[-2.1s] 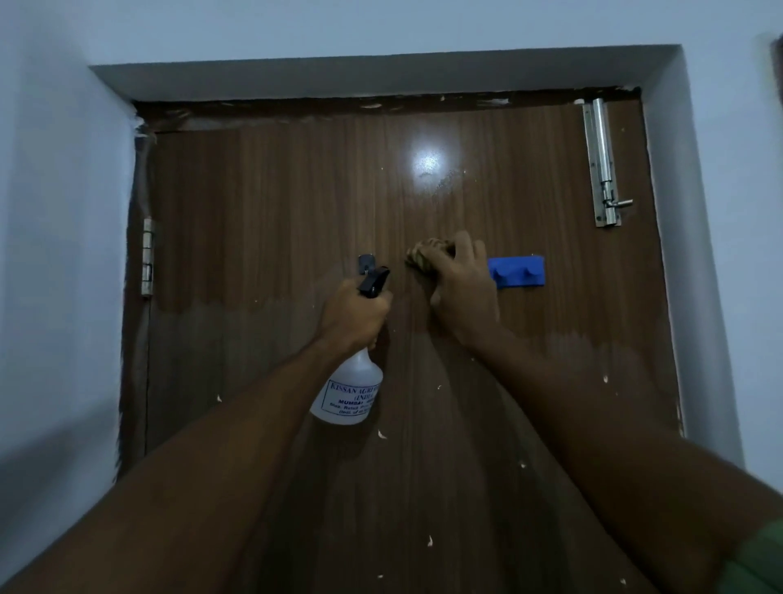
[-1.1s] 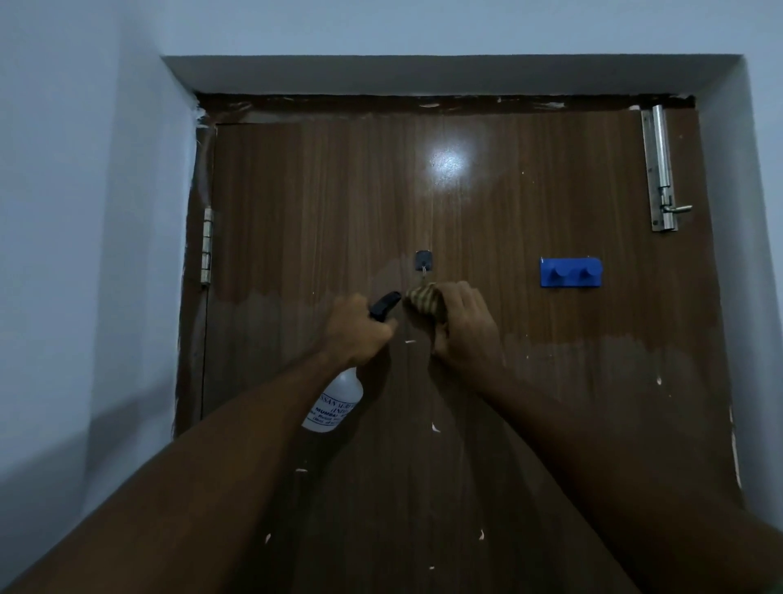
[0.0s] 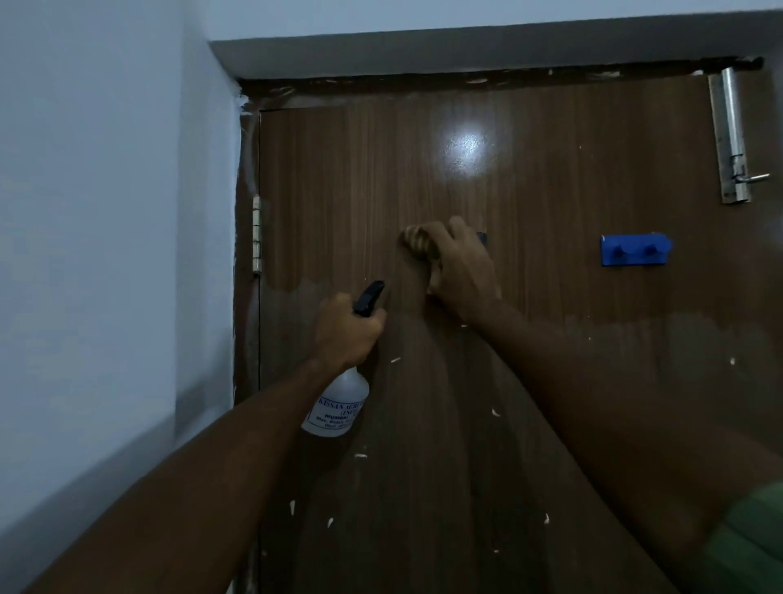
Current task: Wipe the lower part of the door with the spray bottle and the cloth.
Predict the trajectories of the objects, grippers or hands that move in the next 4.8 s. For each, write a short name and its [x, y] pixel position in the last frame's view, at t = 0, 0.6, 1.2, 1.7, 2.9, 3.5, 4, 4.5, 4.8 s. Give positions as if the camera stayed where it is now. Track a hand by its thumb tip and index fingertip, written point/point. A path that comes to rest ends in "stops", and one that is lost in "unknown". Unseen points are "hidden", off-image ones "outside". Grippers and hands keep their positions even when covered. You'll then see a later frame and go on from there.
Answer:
white spray bottle with black nozzle: [344, 377] [289, 399] [259, 418] [254, 418] [248, 414] [252, 410] [255, 460] [249, 487] [258, 469]
striped cloth: [418, 240] [351, 321] [323, 291] [312, 271] [264, 288] [289, 345] [290, 344] [286, 321] [288, 359]
left hand: [376, 311]/[368, 329] [328, 327]/[323, 343] [304, 347]/[293, 359] [285, 341]/[276, 362] [263, 333]/[261, 355] [271, 331]/[269, 354] [271, 377]/[269, 394] [270, 398]/[268, 420] [273, 379]/[274, 399]
right hand: [432, 263]/[427, 235] [354, 352]/[336, 321] [338, 306]/[323, 276] [327, 302]/[315, 267] [278, 307]/[267, 283] [296, 367]/[274, 341] [301, 356]/[281, 324] [300, 351]/[289, 308] [293, 372]/[275, 346]

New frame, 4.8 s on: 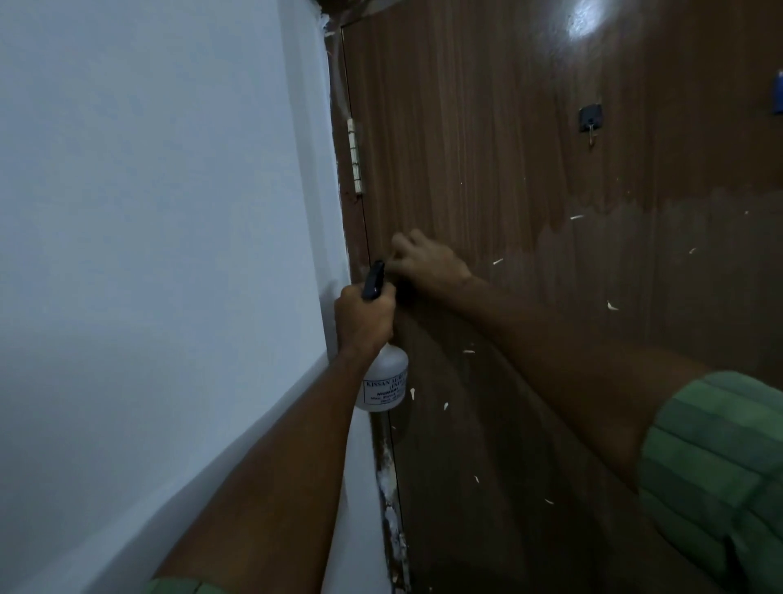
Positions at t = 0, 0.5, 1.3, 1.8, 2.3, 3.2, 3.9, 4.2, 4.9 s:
white spray bottle with black nozzle: [384, 355] [392, 337] [438, 319] [498, 308] [531, 312] [587, 300] [665, 305] [680, 294] [777, 276]
striped cloth: [396, 268] [427, 241] [488, 266] [555, 211] [597, 190] [662, 169] [720, 253] [763, 208] outside
left hand: [387, 283]/[390, 300] [405, 267]/[406, 283] [458, 255]/[458, 271] [525, 237]/[520, 260] [554, 240]/[550, 263] [619, 223]/[609, 252] [704, 219]/[705, 250] [718, 208]/[709, 241] outside
right hand: [402, 280]/[384, 258] [439, 263]/[425, 234] [494, 282]/[487, 257] [576, 223]/[563, 200] [620, 204]/[608, 178] [690, 183]/[672, 158] [713, 268]/[715, 245] [775, 225]/[762, 199] outside

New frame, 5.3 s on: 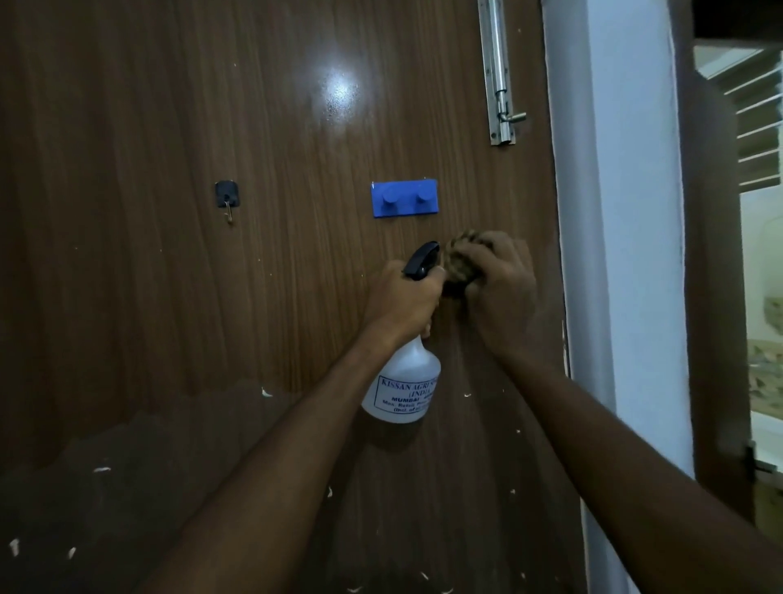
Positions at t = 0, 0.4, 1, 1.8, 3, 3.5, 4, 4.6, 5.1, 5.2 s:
white spray bottle with black nozzle: [407, 350] [419, 350] [467, 332] [493, 353] [491, 430] [477, 446] [482, 462] [457, 465] [426, 479] [422, 477]
striped cloth: [464, 258] [489, 253] [519, 274] [538, 256] [536, 309] [528, 305] [535, 318] [496, 353] [465, 374] [462, 402]
left hand: [436, 270]/[433, 298] [448, 273]/[443, 300] [496, 257]/[492, 286] [519, 276]/[512, 303] [514, 348]/[503, 370] [501, 366]/[488, 393] [506, 380]/[488, 410] [469, 382]/[460, 412] [446, 392]/[428, 423] [447, 392]/[426, 420]
right hand: [482, 276]/[465, 250] [513, 274]/[493, 245] [548, 301]/[528, 267] [566, 279]/[544, 251] [567, 324]/[541, 297] [557, 331]/[540, 295] [566, 343]/[546, 307] [515, 375]/[502, 350] [485, 390]/[467, 365] [475, 419]/[457, 402]

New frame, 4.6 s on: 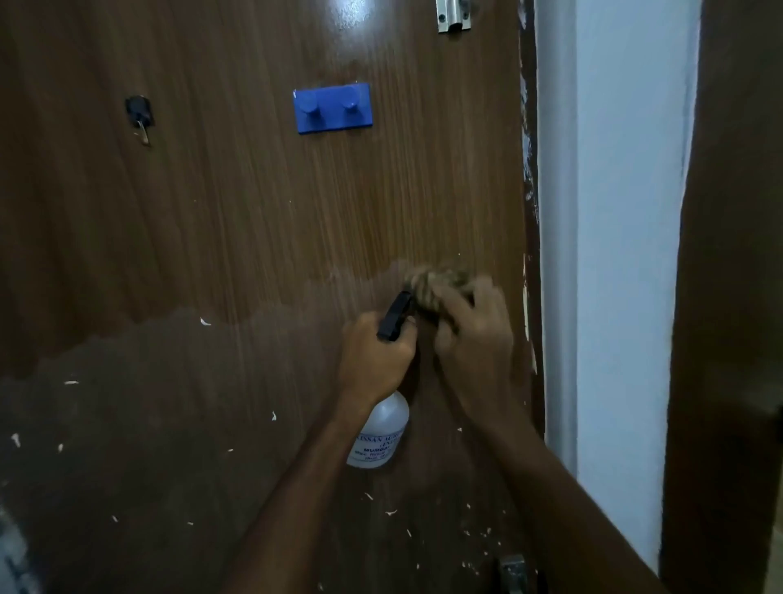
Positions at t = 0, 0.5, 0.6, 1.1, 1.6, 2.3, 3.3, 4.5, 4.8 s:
white spray bottle with black nozzle: [383, 398] [343, 409] [339, 407] [306, 401] [272, 403] [231, 411] [161, 447] [65, 466] [40, 481]
striped cloth: [437, 288] [399, 308] [396, 337] [372, 257] [332, 275] [298, 332] [243, 378] [156, 347] [122, 306]
left hand: [406, 318]/[393, 348] [371, 325]/[356, 357] [370, 326]/[355, 353] [338, 321]/[326, 351] [301, 321]/[283, 356] [256, 329]/[240, 364] [190, 366]/[171, 404] [104, 378]/[83, 416] [85, 390]/[62, 427]
right hand: [456, 312]/[444, 284] [417, 325]/[403, 299] [406, 355]/[391, 337] [369, 322]/[377, 252] [344, 304]/[340, 266] [312, 357]/[298, 328] [261, 399]/[243, 371] [170, 372]/[160, 343] [144, 326]/[133, 296]

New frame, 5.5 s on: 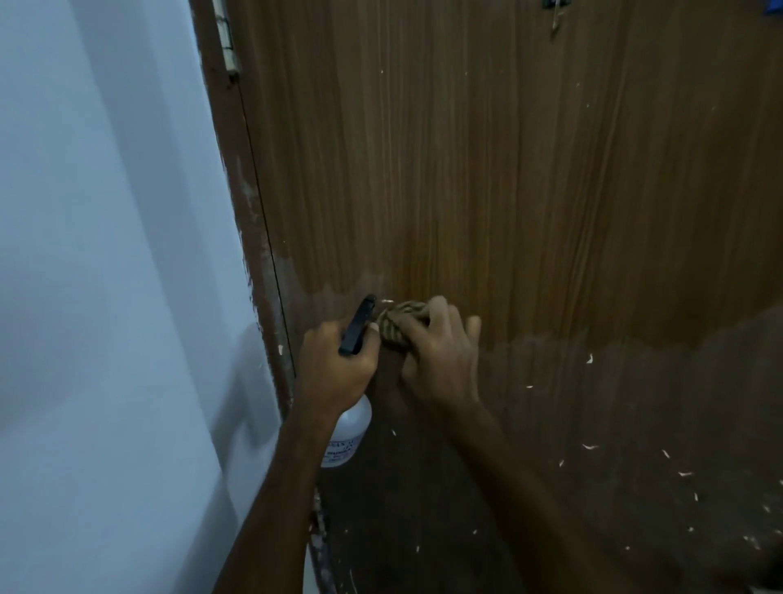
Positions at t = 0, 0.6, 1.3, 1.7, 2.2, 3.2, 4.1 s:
white spray bottle with black nozzle: [351, 402] [318, 422] [296, 419] [289, 414] [285, 413] [306, 490] [314, 504]
striped cloth: [403, 323] [375, 255] [314, 303] [292, 293] [278, 307] [303, 394] [333, 386]
left hand: [373, 326]/[364, 355] [338, 346]/[330, 374] [300, 340]/[296, 370] [286, 333]/[289, 363] [282, 332]/[283, 362] [299, 415]/[306, 429] [316, 430]/[321, 435]
right hand: [413, 339]/[404, 313] [390, 278]/[392, 239] [315, 326]/[315, 295] [291, 311]/[300, 289] [281, 329]/[287, 311] [305, 417]/[300, 399] [343, 407]/[341, 372]

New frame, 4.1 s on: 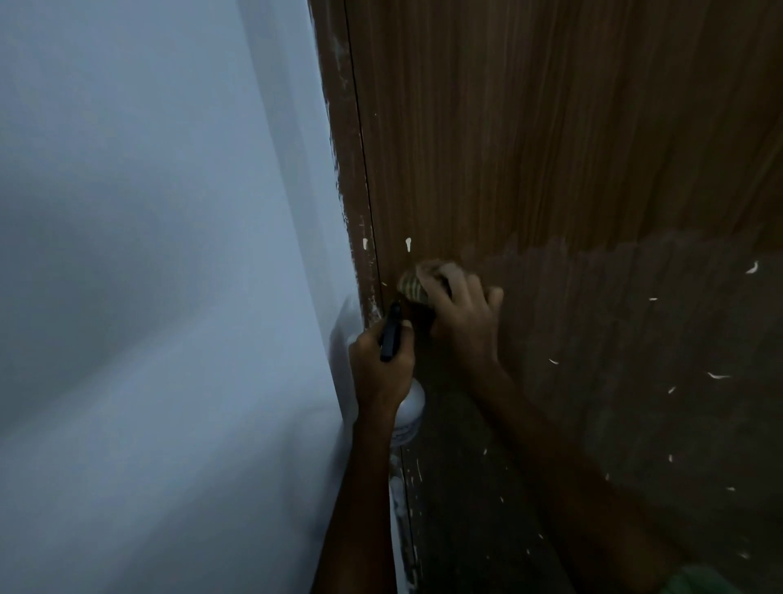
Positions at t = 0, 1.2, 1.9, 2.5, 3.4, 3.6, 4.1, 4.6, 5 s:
white spray bottle with black nozzle: [403, 389] [454, 358] [518, 356] [572, 350] [666, 348] [688, 349] [743, 367] outside outside
striped cloth: [420, 283] [509, 242] [570, 329] [658, 242] [768, 233] [763, 270] outside outside outside
left hand: [406, 321]/[409, 329] [466, 290]/[463, 314] [532, 287]/[529, 315] [597, 275]/[584, 305] [703, 265]/[676, 299] [729, 267]/[703, 300] outside/[762, 315] outside outside
right hand: [429, 306]/[430, 269] [524, 254]/[521, 228] [566, 341]/[582, 315] [681, 268]/[687, 226] outside [765, 300]/outside outside outside outside

